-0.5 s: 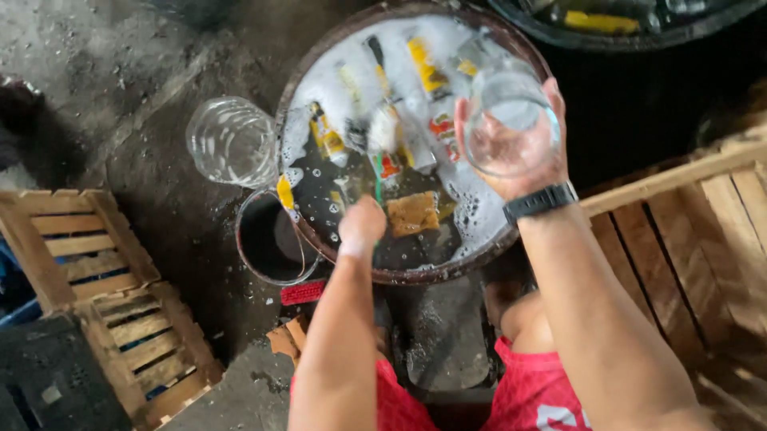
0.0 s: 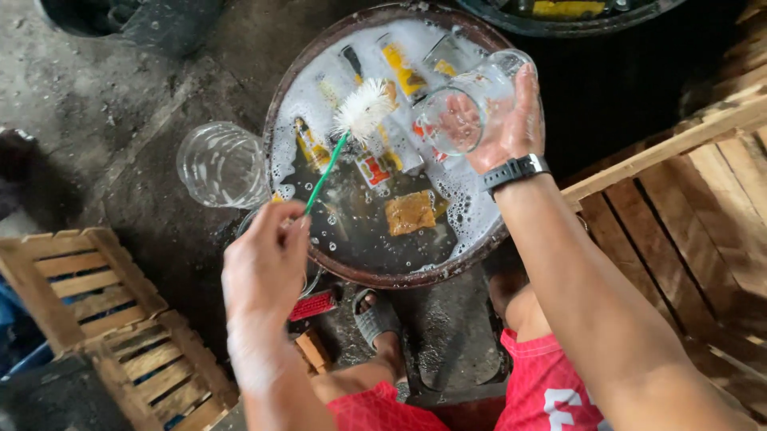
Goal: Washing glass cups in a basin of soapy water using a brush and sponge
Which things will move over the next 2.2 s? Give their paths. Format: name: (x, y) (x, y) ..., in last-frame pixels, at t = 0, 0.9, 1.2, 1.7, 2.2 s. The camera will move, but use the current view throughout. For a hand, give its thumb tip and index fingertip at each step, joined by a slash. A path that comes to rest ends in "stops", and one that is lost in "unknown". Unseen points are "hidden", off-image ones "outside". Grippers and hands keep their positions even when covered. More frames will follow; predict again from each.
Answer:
clear drinking glass: (475, 103) (470, 83) (462, 89) (480, 84) (492, 86)
white bottle brush with green handle: (345, 138) (446, 121) (437, 108) (466, 110) (474, 110)
left hand: (302, 223)/(303, 214) (386, 211)/(395, 209) (369, 203)/(369, 206) (417, 208)/(431, 226) (419, 202)/(443, 224)
right hand: (531, 65)/(497, 102) (519, 56)/(473, 45) (518, 53)/(493, 45) (532, 54)/(467, 26) (546, 53)/(457, 31)

